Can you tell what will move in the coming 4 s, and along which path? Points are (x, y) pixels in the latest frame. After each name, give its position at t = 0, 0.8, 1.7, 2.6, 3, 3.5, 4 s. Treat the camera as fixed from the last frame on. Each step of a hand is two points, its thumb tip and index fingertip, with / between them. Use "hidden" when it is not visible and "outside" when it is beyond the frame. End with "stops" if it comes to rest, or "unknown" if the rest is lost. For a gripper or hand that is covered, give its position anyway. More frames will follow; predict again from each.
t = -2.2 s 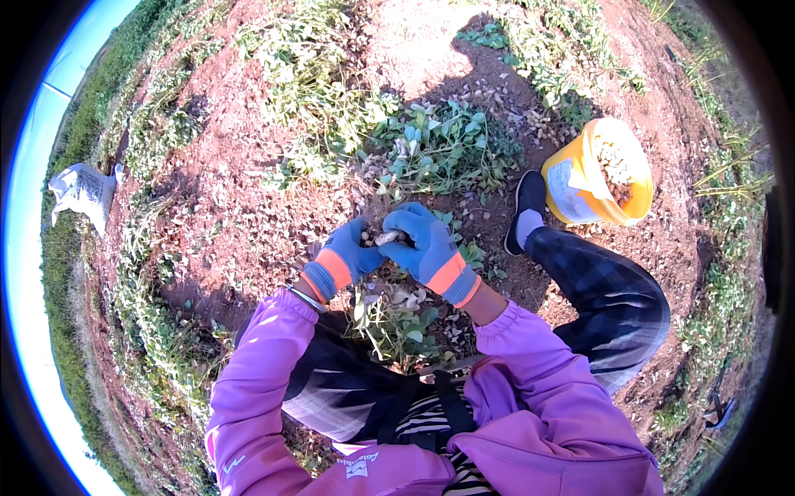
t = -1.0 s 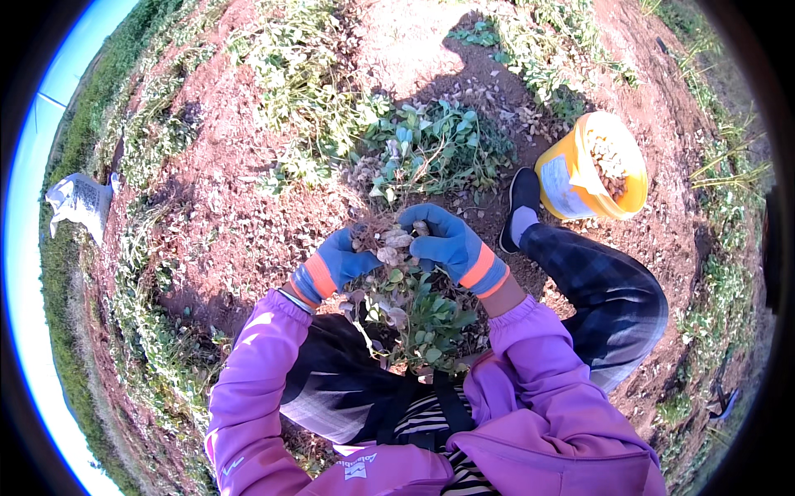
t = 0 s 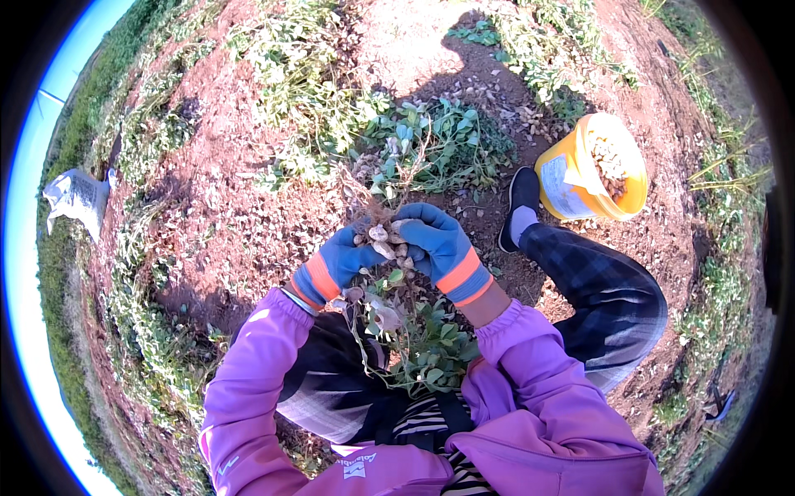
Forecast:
uprooted peanut plant: (400, 298) (400, 298) (400, 302) (398, 309) stops
handful of peanut pods: hidden hidden hidden hidden hidden (440, 228) (422, 241)
left hand: (386, 254)/(396, 226) (380, 246)/(391, 228) (388, 247)/(396, 226) (384, 264)/(392, 250) (378, 271)/(389, 262) (365, 262)/(382, 250) (377, 267)/(390, 255)
right hand: (408, 223)/(399, 215) (418, 237)/(408, 221) (398, 252)/(399, 226) (405, 262)/(396, 241) (411, 255)/(403, 239) (433, 229)/(428, 218) (407, 249)/(402, 229)

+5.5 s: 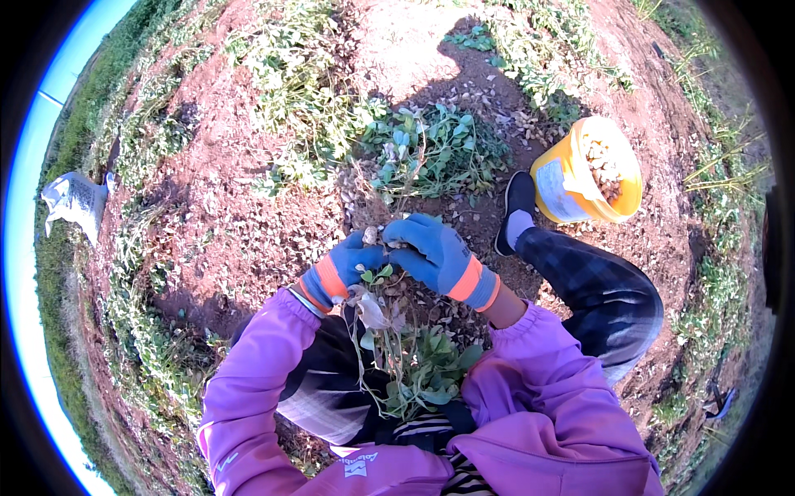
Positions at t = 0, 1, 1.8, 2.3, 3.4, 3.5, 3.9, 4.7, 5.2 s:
uprooted peanut plant: (391, 316) (393, 312) (397, 307) (398, 315) (396, 309) (394, 309) (394, 308) (397, 256) (241, 291)
handful of peanut pods: hidden (406, 242) (414, 234) (422, 228) (396, 244) (397, 246) (422, 233) (586, 144) hidden
left hand: (384, 251)/(396, 237) (394, 251)/(404, 246) (388, 248)/(396, 231) (396, 253)/(408, 245) (395, 250)/(401, 228) (395, 253)/(401, 232) (398, 257)/(402, 246) (373, 227)/(377, 211) (202, 258)/(191, 255)
right hand: (397, 257)/(390, 233) (414, 244)/(403, 232) (407, 234)/(410, 220) (419, 233)/(416, 218) (397, 250)/(390, 233) (395, 253)/(387, 236) (431, 227)/(419, 222) (575, 144)/(581, 135) (433, 202)/(432, 189)

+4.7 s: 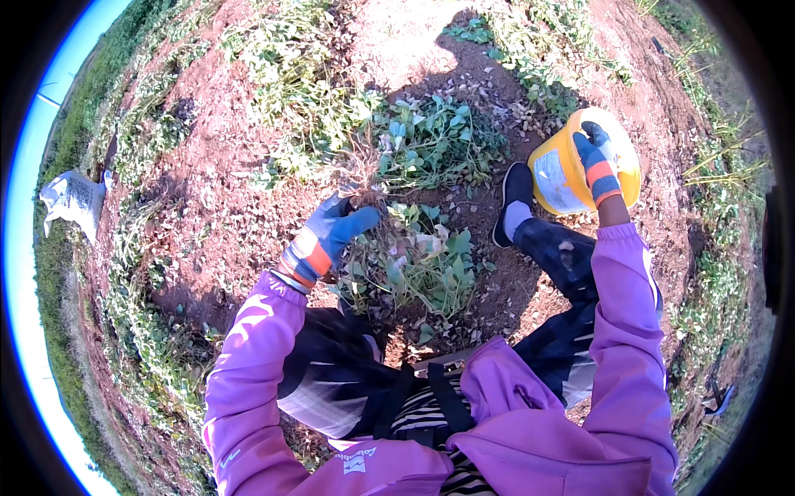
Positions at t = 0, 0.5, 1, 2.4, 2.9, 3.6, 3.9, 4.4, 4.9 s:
uprooted peanut plant: (397, 246) (241, 280) (212, 316) stops
leafy peanut plant with many pods: (404, 211) (404, 211) (389, 215) (394, 258) (418, 257) (431, 264) (422, 274) (422, 296) (448, 299)
left hand: (373, 215)/(377, 199) (202, 247)/(192, 245) (170, 276)/(157, 277) (353, 244)/(360, 218) (373, 244)/(373, 221) (370, 246)/(373, 227) (368, 247)/(372, 230) (373, 244)/(378, 229) (373, 246)/(380, 227)
right hand: (578, 136)/(584, 128) (434, 191)/(434, 179) (375, 217)/(377, 203) (409, 231)/(421, 201) (380, 274)/(388, 243) (401, 270)/(412, 247) (421, 266)/(424, 246) (480, 273)/(476, 247) (442, 245)/(432, 214)

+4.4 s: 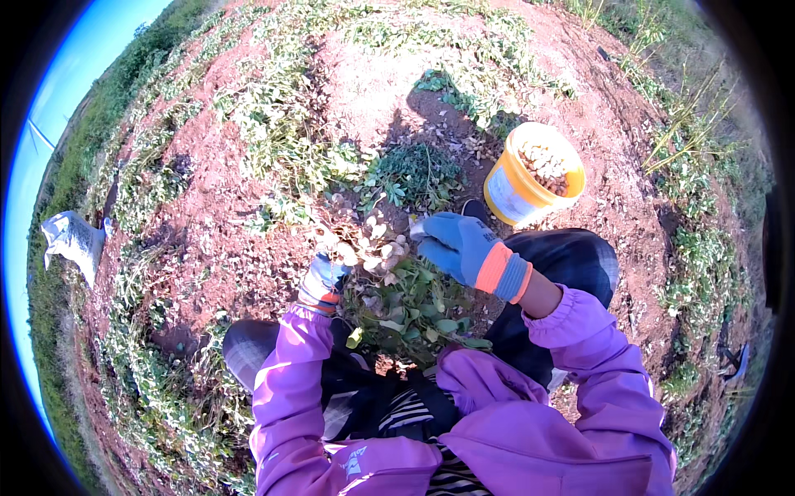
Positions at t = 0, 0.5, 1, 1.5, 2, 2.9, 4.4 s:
leafy peanut plant with many pods: (388, 285) (396, 272) (403, 245) (394, 241) (387, 247) stops
handful of peanut pods: hidden hidden (398, 189) (406, 174) (412, 161) (406, 187) hidden
left hand: (348, 258)/(352, 248) (348, 258)/(353, 244) (370, 232)/(378, 218) (376, 234)/(377, 217) (360, 237)/(364, 217) (365, 242)/(367, 225) (360, 241)/(371, 237)
right hand: (425, 251)/(419, 233) (393, 235)/(383, 213) (401, 204)/(392, 185) (394, 183)/(393, 174) (418, 156)/(414, 153) (406, 192)/(404, 192) (394, 236)/(388, 221)

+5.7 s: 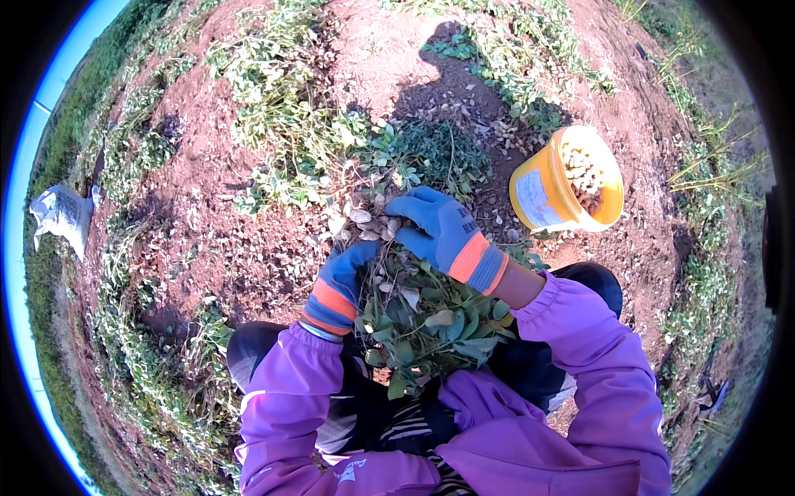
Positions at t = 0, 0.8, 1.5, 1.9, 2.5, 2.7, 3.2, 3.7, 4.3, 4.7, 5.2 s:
leafy peanut plant with many pods: (400, 279) (399, 278) (398, 276) (399, 277) (397, 283) (398, 278) (395, 264) (400, 259) (408, 281) (419, 297) (421, 311)
handful of peanut pods: hidden hidden (414, 224) (415, 229) (446, 206) (433, 214) hidden hidden hidden hidden hidden
left hand: (372, 250)/(390, 243) (381, 255)/(383, 234) (396, 253)/(390, 230) (403, 254)/(394, 232) (390, 257)/(386, 237) (397, 257)/(389, 237) (407, 259)/(393, 239) (405, 278)/(396, 245) (408, 294)/(405, 259) (412, 312)/(420, 279) (415, 328)/(426, 292)
right hand: (402, 232)/(394, 210) (414, 220)/(408, 228) (415, 231)/(411, 217) (405, 241)/(413, 225) (445, 199)/(435, 202) (433, 215)/(425, 214) (404, 233)/(408, 211) (452, 246)/(454, 246) (473, 191)/(460, 185) (416, 249)/(414, 242) (408, 271)/(398, 258)

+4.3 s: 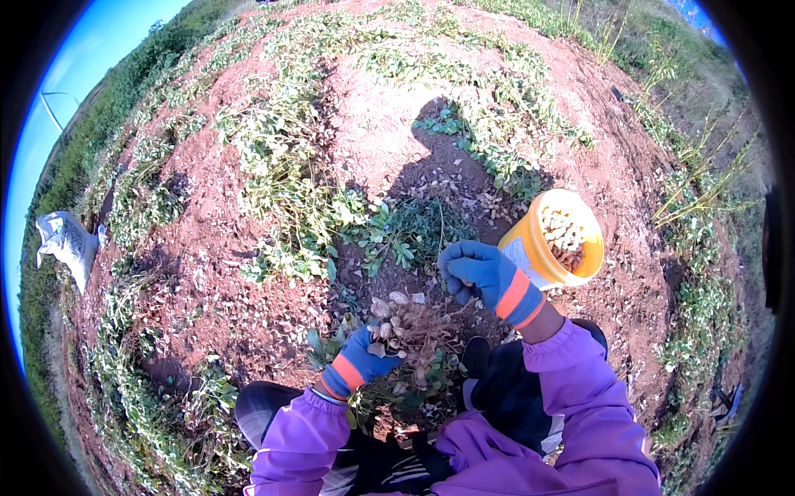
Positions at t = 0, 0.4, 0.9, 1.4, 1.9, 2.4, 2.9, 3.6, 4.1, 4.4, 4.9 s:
leafy peanut plant with many pods: (404, 345) (414, 358) (416, 370) (418, 382) (416, 389) (419, 390) (415, 378) (405, 371) (423, 366) (430, 370) (429, 371)
left hand: (404, 356)/(401, 326) (408, 372)/(414, 342) (411, 385)/(420, 354) (406, 393)/(415, 354) (402, 402)/(422, 365) (396, 403)/(417, 365) (403, 378)/(416, 356) (395, 359)/(407, 340) (405, 372)/(418, 338) (416, 382)/(428, 347) (412, 383)/(426, 343)
right hand: (456, 265)/(446, 260) (410, 317)/(408, 310) (404, 336)/(395, 325) (402, 348)/(394, 340) (399, 369)/(383, 354) (395, 356)/(385, 345) (391, 321)/(386, 309) (397, 300)/(392, 293) (422, 303)/(416, 297) (436, 309)/(424, 301) (442, 312)/(429, 306)

